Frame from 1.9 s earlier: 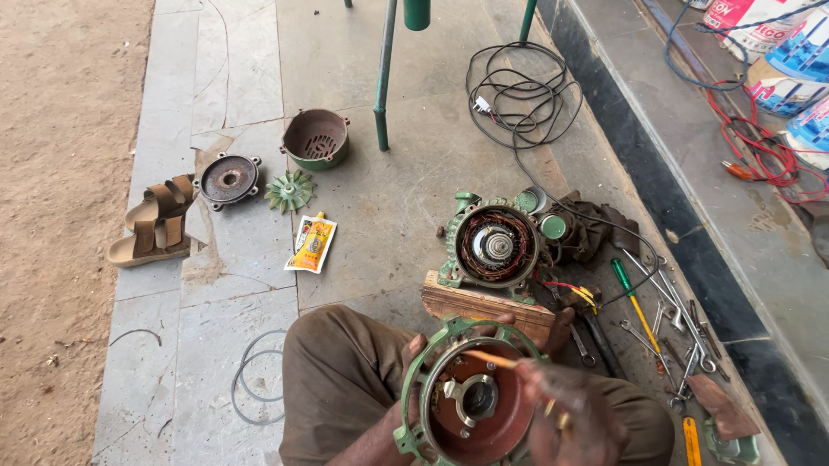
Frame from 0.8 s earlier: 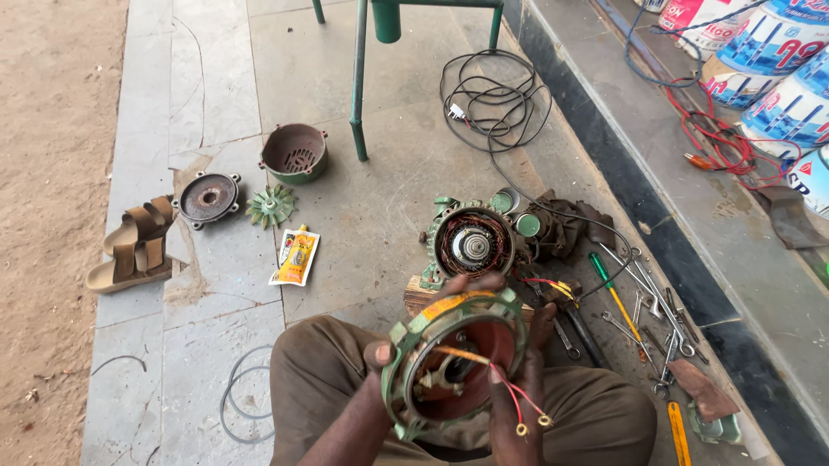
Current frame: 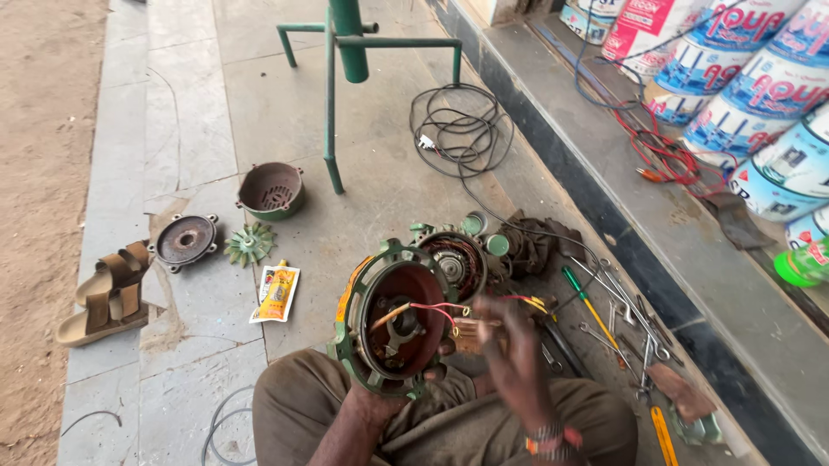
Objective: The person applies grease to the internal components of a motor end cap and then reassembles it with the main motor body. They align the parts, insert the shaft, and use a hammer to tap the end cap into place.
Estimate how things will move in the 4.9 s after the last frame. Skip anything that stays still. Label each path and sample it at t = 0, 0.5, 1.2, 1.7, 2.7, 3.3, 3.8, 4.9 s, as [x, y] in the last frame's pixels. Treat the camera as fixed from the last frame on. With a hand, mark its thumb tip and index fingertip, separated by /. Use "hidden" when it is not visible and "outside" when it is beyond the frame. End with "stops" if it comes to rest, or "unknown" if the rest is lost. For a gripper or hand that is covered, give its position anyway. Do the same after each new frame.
green and red motor end cap with wires: [392, 320] [408, 327] [461, 311] [416, 349] [379, 418] [382, 410] [377, 415] [387, 426]
left hand: [378, 315]/[426, 299] [384, 355]/[434, 322] [405, 279]/[415, 280] [353, 314]/[386, 302] [336, 345]/[367, 337] [345, 338]/[367, 329] [357, 350]/[377, 332] [380, 375]/[413, 357]
right hand: [477, 326]/[475, 301] [413, 399]/[439, 357] [528, 329]/[529, 300] [531, 356]/[491, 327] [442, 455]/[453, 446] [440, 456]/[450, 446] [422, 464]/[430, 451] [410, 438]/[423, 423]

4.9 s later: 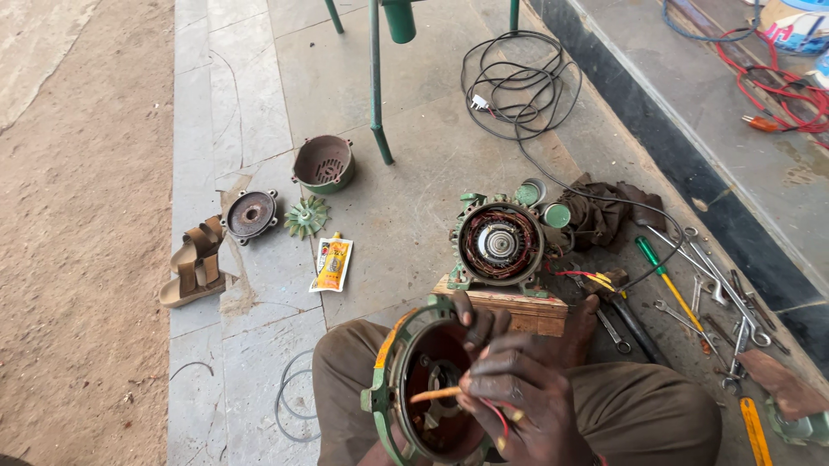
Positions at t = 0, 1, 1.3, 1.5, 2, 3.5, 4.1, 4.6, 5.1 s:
green and red motor end cap with wires: [434, 384] [449, 385] [451, 385] [446, 383] [443, 373] [468, 272] [492, 258] [503, 262] [493, 265]
left hand: [428, 337]/[460, 321] [449, 362]/[482, 365] [449, 359]/[482, 364] [448, 358]/[483, 366] [444, 350]/[479, 361] [401, 229]/[429, 231] [429, 224]/[455, 230] [442, 229]/[462, 239] [437, 227]/[452, 237]
right hand: [455, 397]/[468, 384] [475, 373]/[476, 358] [480, 372]/[482, 353] [479, 375]/[483, 349] [489, 426]/[479, 354] [575, 260]/[579, 258] [569, 265]/[551, 241] [552, 273]/[567, 233] [537, 280]/[554, 239]

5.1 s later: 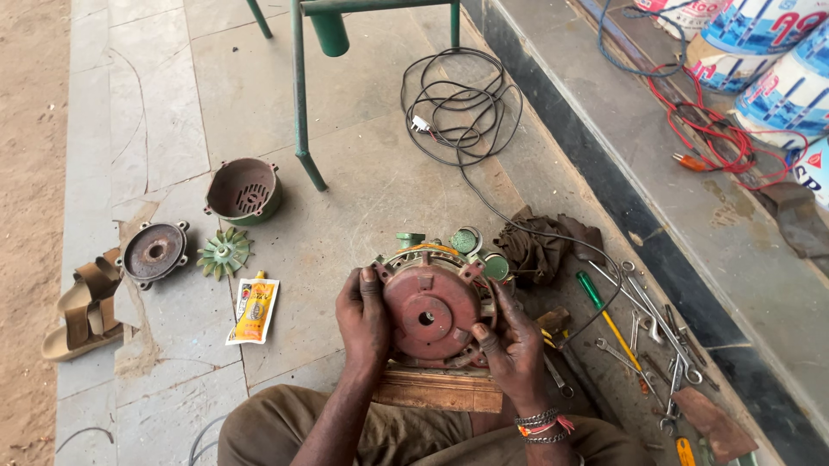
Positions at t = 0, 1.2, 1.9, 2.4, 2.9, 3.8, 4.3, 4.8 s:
green and red motor end cap with wires: [430, 311] [438, 307] [422, 308] [399, 308] stops
left hand: [368, 271]/[386, 279] [380, 265]/[386, 268] [366, 259]/[375, 262] [346, 261]/[351, 267] [348, 256]/[348, 260] [342, 255]/[352, 261] [343, 256]/[355, 265] [345, 255]/[357, 266]
right hand: [477, 327]/[493, 280] [483, 317]/[495, 278] [483, 295]/[480, 266] [479, 294]/[477, 296] [515, 318]/[511, 322] [516, 279]/[511, 281] stops

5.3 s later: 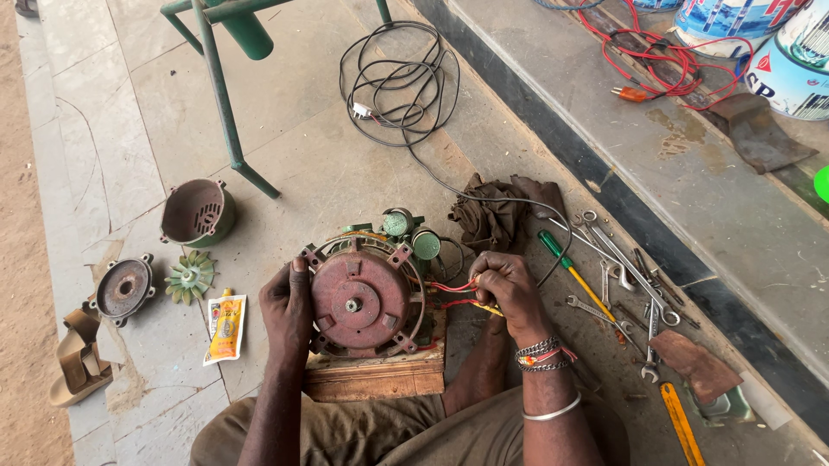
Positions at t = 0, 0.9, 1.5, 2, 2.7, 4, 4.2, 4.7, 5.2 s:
green and red motor end cap with wires: [361, 298] [360, 299] [366, 300] [380, 315] [394, 375] [340, 380] [328, 390] [316, 398] [314, 417]
green pump motor body on wooden base: [373, 241] [373, 241] [371, 250] [373, 260] [399, 310] [398, 344] [386, 350] [378, 357] [356, 378]
left hand: [298, 261]/[318, 270] [293, 263]/[296, 252] [317, 318]/[323, 325] [329, 339]/[326, 332] [280, 371]/[309, 367] [296, 299]/[327, 322] [294, 307]/[325, 332] [291, 318]/[325, 328] [288, 327]/[312, 340]
right hand: [481, 276]/[475, 282] [480, 275]/[474, 281] [458, 201]/[442, 211] [419, 217]/[403, 228] [453, 233]/[445, 231] [482, 332]/[498, 307] [464, 346]/[489, 315] [454, 355]/[483, 325] [427, 378]/[457, 346]

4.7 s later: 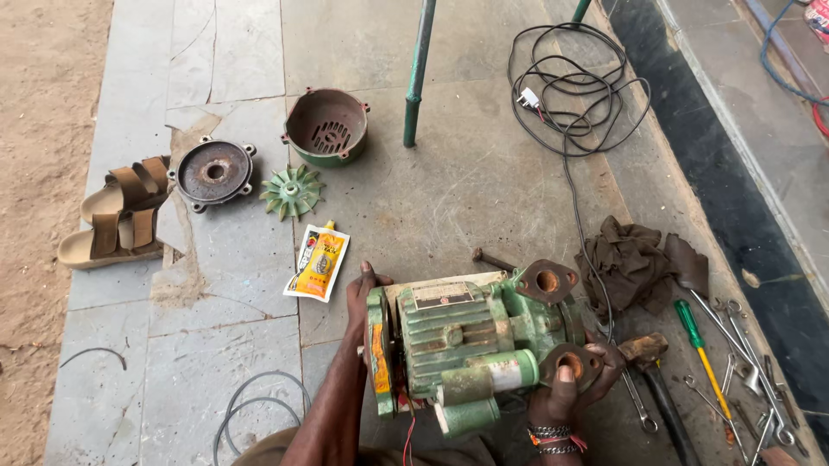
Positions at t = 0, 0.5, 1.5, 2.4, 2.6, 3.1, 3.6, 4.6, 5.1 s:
green and red motor end cap with wires: [382, 351] [357, 365] [315, 339] [319, 347] [327, 347] [349, 346] [343, 367] outside [340, 416]
green pump motor body on wooden base: [473, 337] [453, 350] [426, 323] [433, 333] [439, 332] [448, 331] [451, 342] [432, 363] [423, 338]
left hand: [365, 262]/[389, 283] [359, 269]/[373, 290] [299, 349]/[321, 322] [306, 362]/[317, 312] [317, 360]/[318, 307] [341, 359]/[337, 298] [331, 376]/[335, 317] [305, 409]/[324, 399] [319, 393]/[338, 370]
right hand: [568, 365]/[592, 345] [551, 379]/[576, 358] [508, 356]/[533, 335] [520, 365]/[538, 349] [528, 366]/[544, 350] [545, 360]/[560, 345] [555, 383]/[572, 369] [440, 283]/[454, 266] [458, 318]/[469, 299]

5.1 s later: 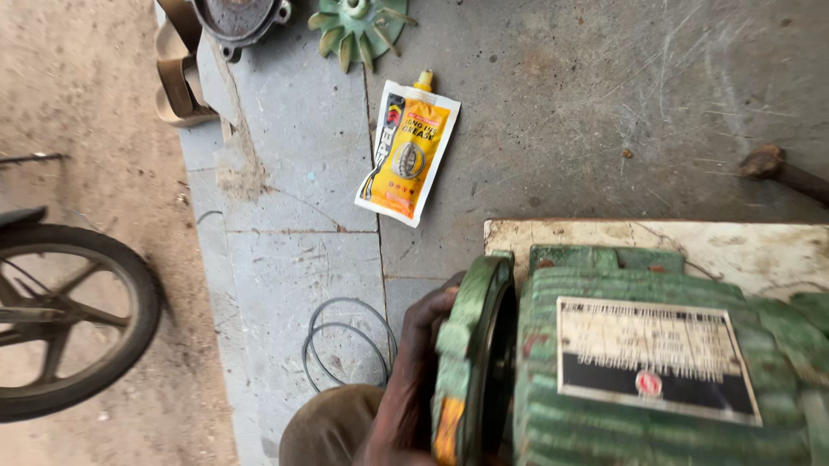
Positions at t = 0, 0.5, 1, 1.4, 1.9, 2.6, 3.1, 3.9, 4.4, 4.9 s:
green and red motor end cap with wires: [469, 369] [546, 306] [570, 302] [543, 261] [527, 215] [525, 234] [527, 229] [518, 188] [508, 222] [524, 222]
green pump motor body on wooden base: [661, 382] outside outside stops
left hand: [440, 347]/[473, 290] [548, 336]/[530, 203] [576, 307]/[547, 242] [576, 396]/[633, 395] [573, 351]/[588, 338] [574, 388]/[573, 365] [545, 355]/[561, 344] [570, 273]/[552, 225] [527, 258]/[490, 144] [532, 178]/[557, 114]
right hand: [726, 276]/[764, 231] outside [655, 379]/[614, 347] [625, 332]/[622, 307] [585, 378]/[597, 356] [579, 362]/[579, 339] [581, 326]/[577, 303] [561, 295]/[550, 264] [511, 285]/[520, 254] [517, 306]/[512, 280]

